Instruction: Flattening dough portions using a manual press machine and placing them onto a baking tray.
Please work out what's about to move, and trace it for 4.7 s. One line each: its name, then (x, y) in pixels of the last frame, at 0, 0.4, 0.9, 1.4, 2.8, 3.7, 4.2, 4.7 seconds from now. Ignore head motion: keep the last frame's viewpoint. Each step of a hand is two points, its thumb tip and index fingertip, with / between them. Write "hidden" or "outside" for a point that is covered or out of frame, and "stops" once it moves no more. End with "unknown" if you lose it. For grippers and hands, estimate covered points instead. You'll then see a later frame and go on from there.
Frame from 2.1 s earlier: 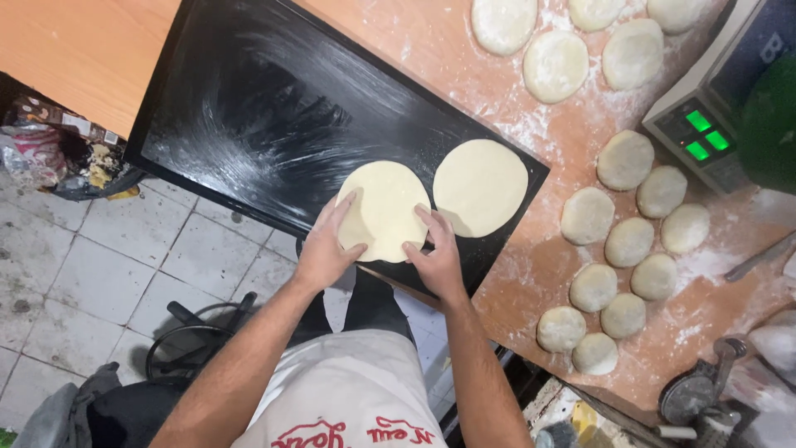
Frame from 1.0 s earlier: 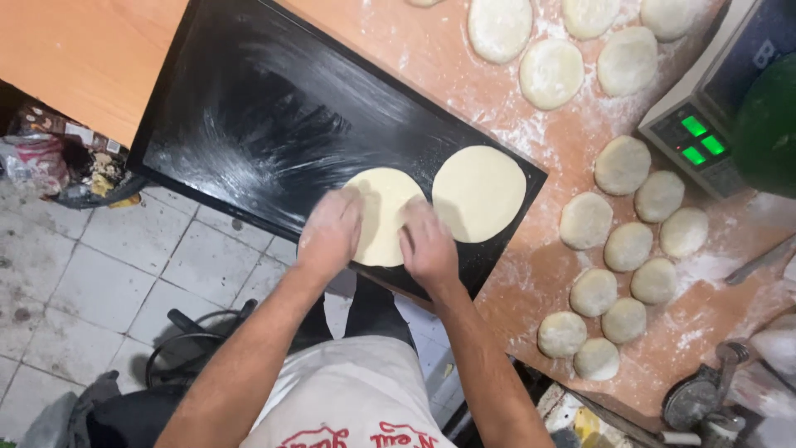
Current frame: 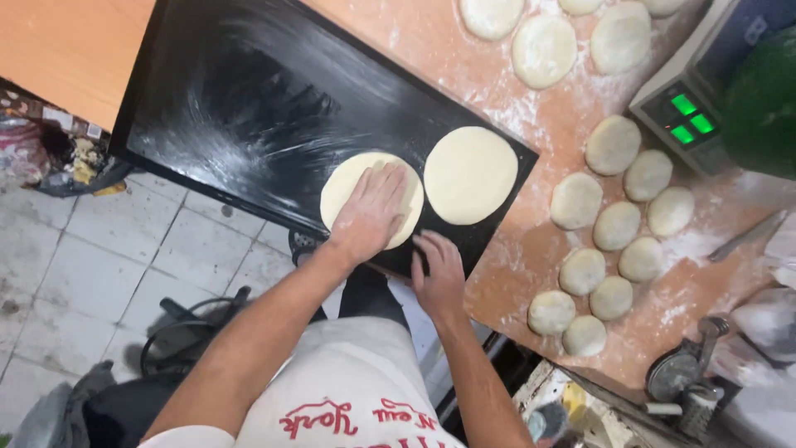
flat round dough disc: (371, 199) (369, 202) (386, 188) (386, 188) hidden hidden hidden hidden
pale dough portion: (576, 200) (576, 200) (611, 222) outside outside outside outside outside
left hand: (396, 220)/(396, 183) (408, 227)/(406, 177) (371, 306)/(373, 281) (567, 357)/(554, 361) outside outside outside outside
right hand: (415, 257)/(418, 241) (537, 245)/(551, 247) (573, 194)/(584, 185) (579, 419)/(584, 395) outside outside outside outside

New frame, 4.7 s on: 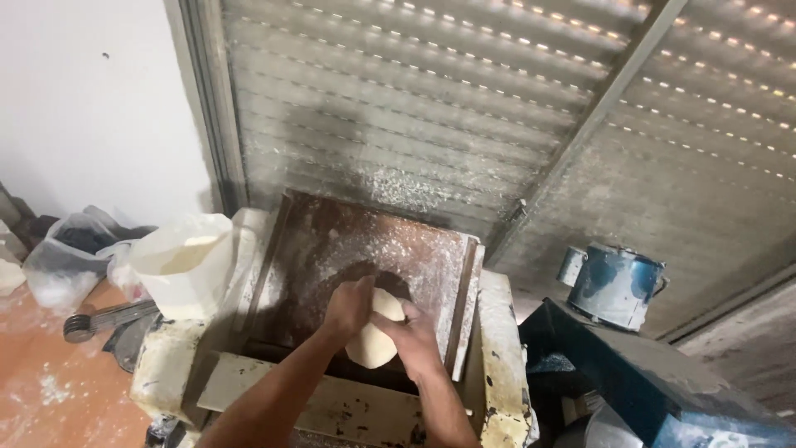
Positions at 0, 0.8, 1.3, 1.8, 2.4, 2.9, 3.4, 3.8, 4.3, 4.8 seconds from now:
pale dough portion: (376, 329) (362, 322) (359, 320) (372, 312) (369, 314) (359, 319) (364, 317) (361, 329) (374, 316) (366, 338)
left hand: (366, 286)/(368, 292) (344, 278)/(358, 295) (354, 271)/(363, 294) (360, 269)/(369, 294) (350, 266)/(363, 286) (349, 268)/(362, 291) (358, 270)/(367, 302) (358, 275)/(366, 297) (352, 273)/(369, 288) (376, 298)/(377, 282)
right hand: (374, 315)/(382, 300) (358, 314)/(374, 302) (361, 311)/(372, 301) (368, 303)/(383, 290) (364, 304)/(379, 292) (360, 310)/(371, 300) (363, 309)/(380, 297) (358, 319)/(374, 306) (371, 312)/(385, 299) (369, 335)/(378, 314)

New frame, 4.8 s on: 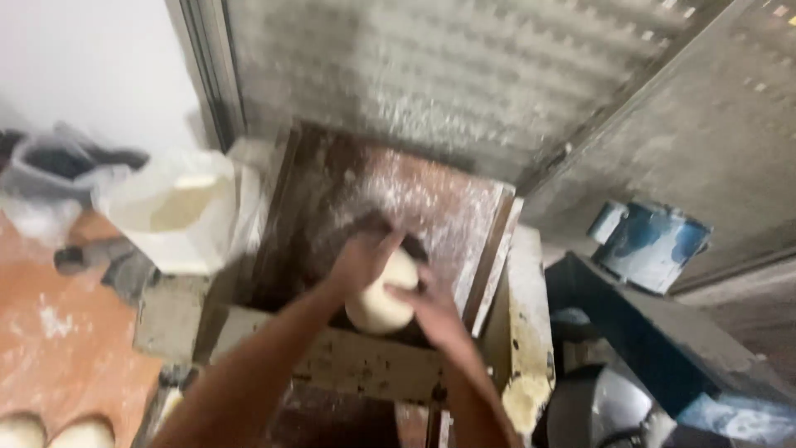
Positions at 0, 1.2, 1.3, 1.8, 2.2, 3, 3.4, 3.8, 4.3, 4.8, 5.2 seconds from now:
pale dough portion: (383, 291) (359, 385) (354, 405) (381, 410) (375, 294) outside (395, 314) (378, 292) (369, 332) outside (390, 256)
left hand: (393, 250)/(394, 231) (304, 368)/(341, 355) (302, 384)/(340, 371) (320, 434)/(327, 405) outside outside/(338, 437) (267, 378)/(304, 337) (339, 412)/(332, 387) (327, 374)/(342, 365) outside (237, 408)/(276, 392)
right hand: (388, 291)/(396, 267) (407, 370)/(387, 360) (400, 371)/(384, 359) (411, 384)/(400, 357) (396, 269)/(399, 255) (384, 442)/(375, 439) (421, 297)/(421, 276) (401, 268)/(403, 242) (379, 421)/(378, 398) outside/(395, 431) (415, 233)/(420, 217)

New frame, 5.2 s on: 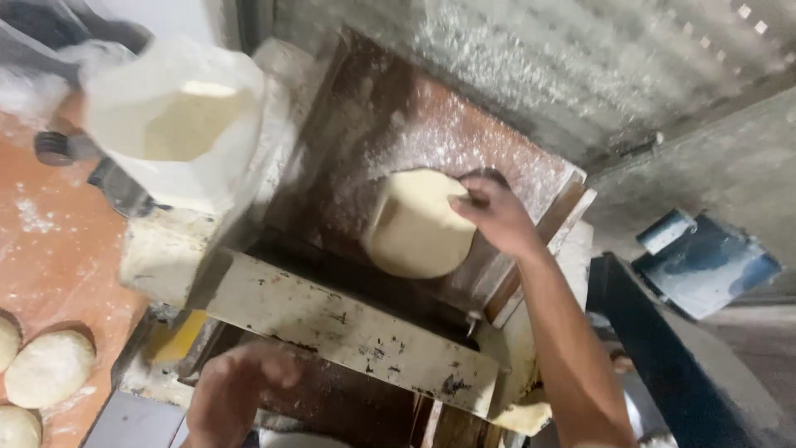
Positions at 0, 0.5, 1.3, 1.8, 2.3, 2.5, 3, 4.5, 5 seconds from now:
pale dough portion: (419, 224) (382, 272) outside hidden hidden outside outside hidden hidden
left hand: (228, 362)/(274, 351) (334, 347)/(327, 321) outside unknown
right hand: (455, 204)/(461, 187) (407, 387)/(398, 370) outside/(334, 446) unknown

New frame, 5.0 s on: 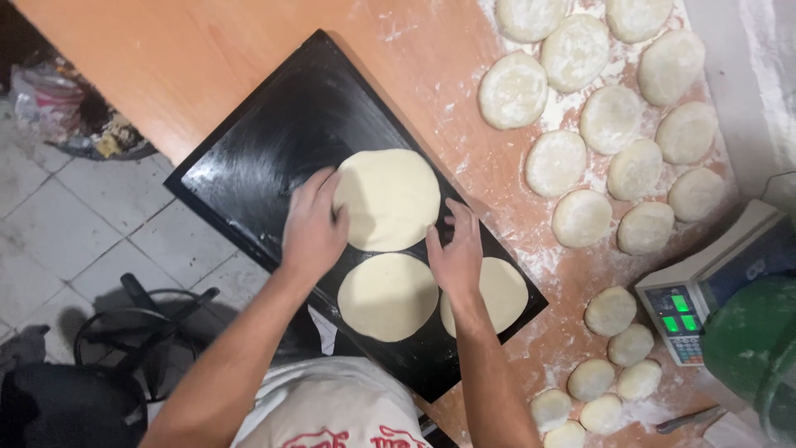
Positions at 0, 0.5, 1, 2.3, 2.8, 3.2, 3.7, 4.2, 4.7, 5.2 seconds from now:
pale dough portion: (387, 199) (384, 200) (381, 193) (405, 190) (405, 190) (405, 190) hidden hidden hidden hidden
floured dough ball: (581, 218) (581, 218) (581, 218) (581, 218) (577, 197) (497, 408) outside outside outside outside
left hand: (347, 210)/(335, 170) (385, 173)/(376, 155) (361, 178)/(346, 153) (364, 225)/(370, 201) (381, 320)/(384, 307) (513, 360)/(494, 354) outside outside outside outside
right hand: (430, 227)/(449, 199) (408, 211)/(422, 183) (401, 228)/(404, 201) (558, 222)/(575, 220) (573, 197)/(583, 187) (492, 425)/(507, 397) outside outside outside outside

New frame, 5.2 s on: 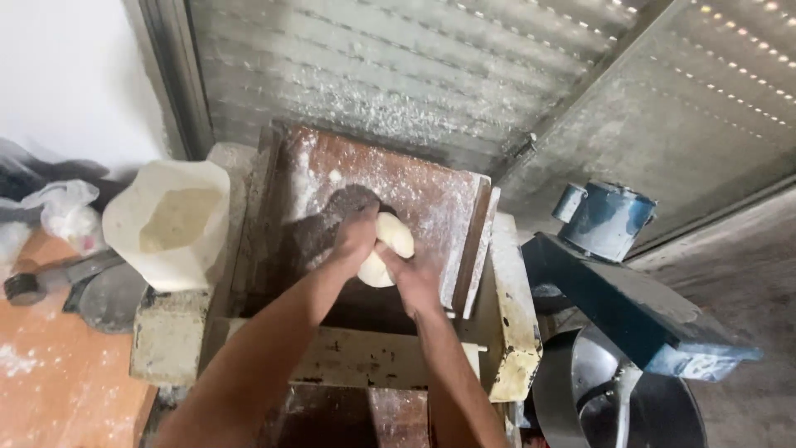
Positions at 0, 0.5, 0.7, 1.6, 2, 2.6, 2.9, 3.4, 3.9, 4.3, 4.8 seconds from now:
floured dough ball: (386, 249) (398, 253) (396, 262) (392, 266) (389, 274) (389, 275) (387, 270) (385, 270) (384, 279) (392, 278) (396, 269)
left hand: (371, 201)/(374, 210) (380, 214)/(384, 236) (372, 219)/(387, 241) (374, 223)/(386, 243) (381, 221)/(391, 244) (373, 229)/(378, 249) (372, 229)/(373, 232) (377, 233)/(380, 243) (368, 234)/(373, 242) (376, 233)/(387, 256) (374, 226)/(383, 249)
right hand: (386, 244)/(390, 235) (399, 251)/(400, 237) (392, 262)/(397, 241) (395, 262)/(399, 248) (390, 266)/(397, 251) (388, 270)/(397, 255) (390, 265)/(397, 250) (391, 263)/(396, 248) (384, 272)/(392, 256) (393, 271)/(399, 256) (398, 266)/(413, 249)

